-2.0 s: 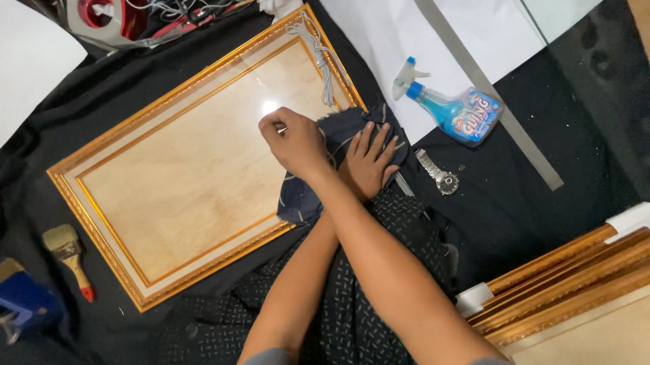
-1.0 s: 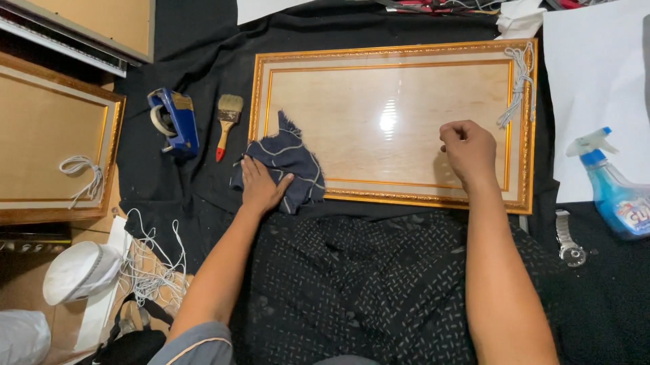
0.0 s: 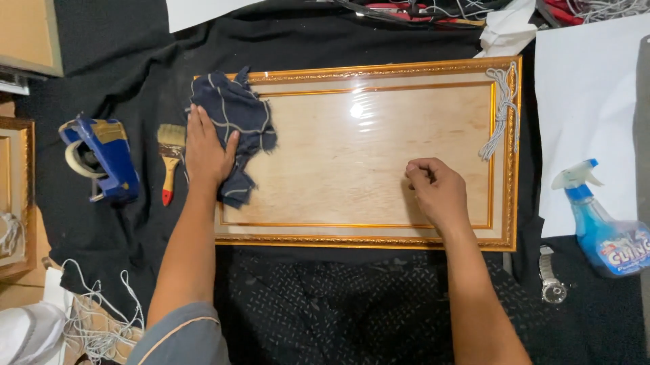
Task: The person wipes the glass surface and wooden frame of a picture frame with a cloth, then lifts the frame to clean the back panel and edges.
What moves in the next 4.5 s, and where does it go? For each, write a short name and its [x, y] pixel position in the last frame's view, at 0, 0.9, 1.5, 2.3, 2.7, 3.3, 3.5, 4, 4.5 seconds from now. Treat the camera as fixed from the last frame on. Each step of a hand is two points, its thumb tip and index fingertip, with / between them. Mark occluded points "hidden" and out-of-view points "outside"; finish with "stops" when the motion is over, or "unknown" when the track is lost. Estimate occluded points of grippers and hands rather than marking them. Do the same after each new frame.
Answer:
dark blue checked cloth: [232, 130] [292, 120] [438, 88] [499, 219] [464, 131] [463, 160] [464, 175] [455, 190] [447, 103]
left hand: [238, 132]/[201, 108] [323, 94]/[298, 80] [497, 79]/[498, 63] [506, 258]/[525, 234] [468, 145]/[472, 109] [419, 159]/[456, 147] [412, 165]/[447, 149] [418, 165]/[447, 145] [449, 126]/[447, 80]
right hand: [412, 168]/[410, 167] [414, 162]/[407, 159] [475, 150]/[461, 149] [491, 148]/[481, 145] [492, 145]/[479, 142] [473, 131]/[461, 132] [471, 132]/[460, 134] [473, 142]/[460, 141] [473, 139]/[462, 137]

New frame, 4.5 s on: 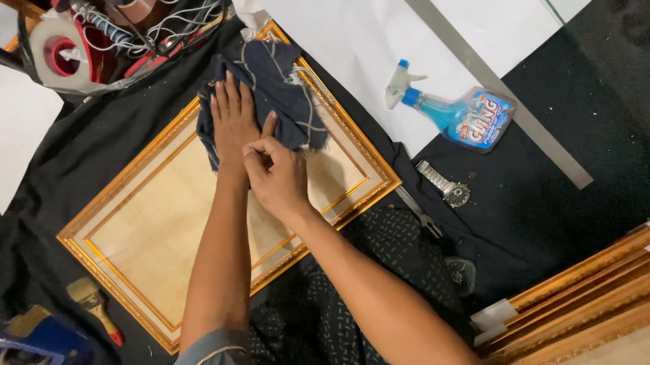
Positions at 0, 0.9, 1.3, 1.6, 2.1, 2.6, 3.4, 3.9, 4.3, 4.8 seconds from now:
dark blue checked cloth: [262, 101] [291, 214] [261, 164] [233, 122] [256, 168] [267, 239] [200, 157] [249, 246] [251, 258] [193, 200]
left hand: [279, 118]/[245, 83] [326, 255]/[324, 224] [279, 178]/[254, 148] [252, 128]/[217, 107] [299, 219]/[276, 189] [299, 291]/[287, 285] [225, 146]/[178, 131] [291, 281]/[257, 245] [280, 281]/[247, 260] [221, 186]/[172, 179]
right hand: [248, 151]/[245, 152] [258, 162]/[252, 166] [258, 152]/[251, 156] [251, 149]/[247, 151] [252, 156]/[245, 157] [259, 163]/[250, 166] [247, 154]/[245, 157] [243, 177]/[245, 179] [245, 236]/[251, 219] [232, 215]/[240, 199]

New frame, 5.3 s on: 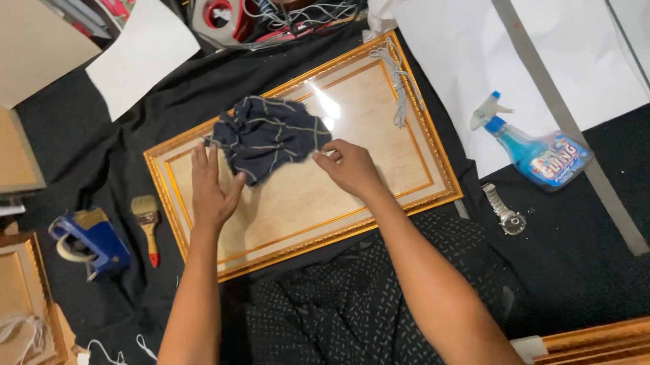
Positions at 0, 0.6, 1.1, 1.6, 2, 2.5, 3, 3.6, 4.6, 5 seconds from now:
dark blue checked cloth: [268, 135] [268, 135] [262, 131] [294, 166] [309, 191] [278, 137] [279, 139] [279, 220] [244, 182] [246, 238]
left hand: [243, 174]/[211, 147] [206, 258]/[173, 229] [198, 255]/[174, 230] [195, 256]/[172, 231] [195, 254]/[172, 229] [195, 253]/[173, 229] [193, 253]/[174, 230] [193, 254]/[174, 230] [194, 253]/[172, 229] [187, 251]/[174, 229]
right hand: [315, 157]/[324, 150] [318, 182]/[327, 164] [238, 140]/[253, 113] [265, 207]/[272, 173] [292, 231]/[299, 217] [244, 158]/[241, 124] [266, 177]/[254, 158] [263, 262]/[253, 239] [235, 223]/[223, 207] [232, 278]/[220, 264]

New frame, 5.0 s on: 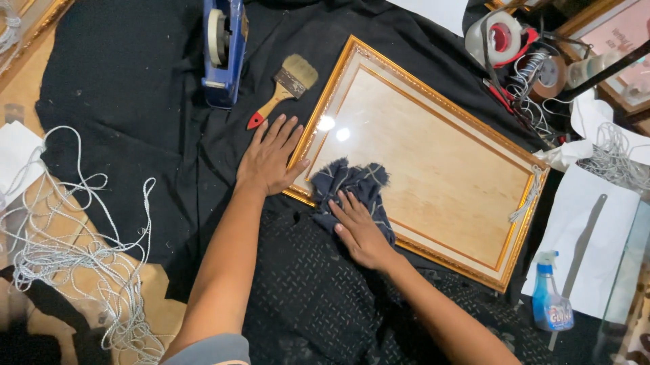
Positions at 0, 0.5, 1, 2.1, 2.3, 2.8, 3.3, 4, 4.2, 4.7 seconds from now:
dark blue checked cloth: [352, 198] [372, 104] [346, 137] [350, 206] [334, 184] [353, 106] [333, 136] [424, 239] [443, 245] [438, 259]
left hand: [311, 163]/[302, 128] [309, 159]/[302, 125] [304, 153]/[303, 128] [284, 148]/[292, 128] [284, 145]/[291, 124] [284, 146]/[291, 122] [288, 146]/[297, 123] [361, 230]/[375, 202] [389, 281]/[410, 260] [401, 300]/[411, 268]
right hand: [339, 226]/[328, 202] [360, 92]/[369, 66] [326, 158]/[322, 133] [316, 229]/[306, 206] [298, 210]/[286, 194] [347, 77]/[343, 61] [315, 157]/[307, 140] [405, 260]/[420, 235] [414, 276]/[431, 247] [423, 296]/[435, 274]

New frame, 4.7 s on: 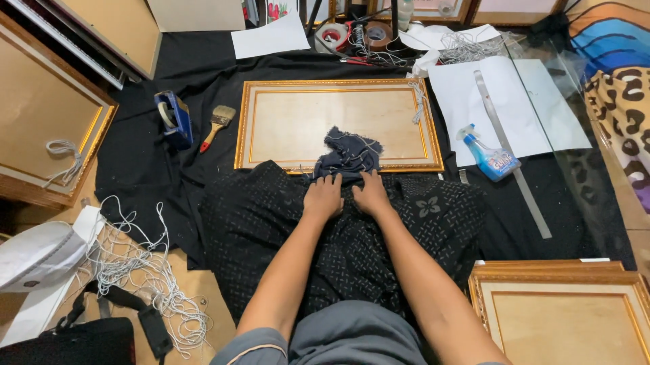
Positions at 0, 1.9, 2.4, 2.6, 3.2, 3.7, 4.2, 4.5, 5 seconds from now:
dark blue checked cloth: [347, 158] [405, 146] [404, 102] [401, 101] [409, 156] [396, 93] [389, 131] [388, 156] [383, 104]
left hand: [342, 199]/[338, 176] [437, 165]/[433, 141] [431, 101]/[425, 84] [431, 109]/[428, 91] [427, 181]/[438, 165] [412, 105]/[410, 88] [400, 144]/[407, 122] [403, 177]/[413, 165] [390, 122]/[394, 106]
right hand: [352, 187]/[361, 174] [391, 98]/[402, 100] [414, 87]/[420, 95] [416, 84]/[416, 96] [405, 96]/[411, 111] [401, 93]/[406, 104] [396, 94]/[401, 105] [394, 100]/[398, 115] [393, 99]/[395, 112]

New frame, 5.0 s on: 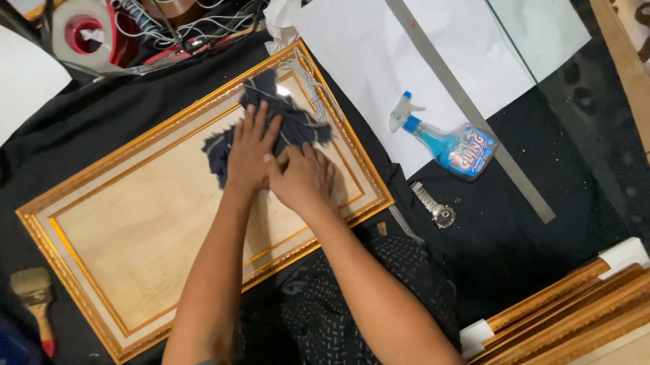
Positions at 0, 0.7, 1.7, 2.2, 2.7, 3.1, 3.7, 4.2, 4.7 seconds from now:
dark blue checked cloth: [262, 128] [257, 181] [217, 126] [242, 211] [257, 254] [216, 167] [225, 197] [249, 267] [200, 184]
left hand: [288, 154]/[280, 119] [307, 211]/[290, 172] [249, 127]/[222, 99] [284, 226]/[254, 194] [286, 266]/[264, 237] [247, 166]/[215, 142] [278, 231]/[229, 182] [290, 294]/[263, 259] [219, 162]/[184, 148]
right hand: [267, 158]/[285, 155] [278, 164]/[289, 146] [274, 170]/[286, 153] [277, 172]/[288, 153] [277, 182]/[285, 163] [269, 178]/[280, 162] [270, 175]/[282, 159] [275, 194]/[286, 175] [258, 196]/[274, 165]

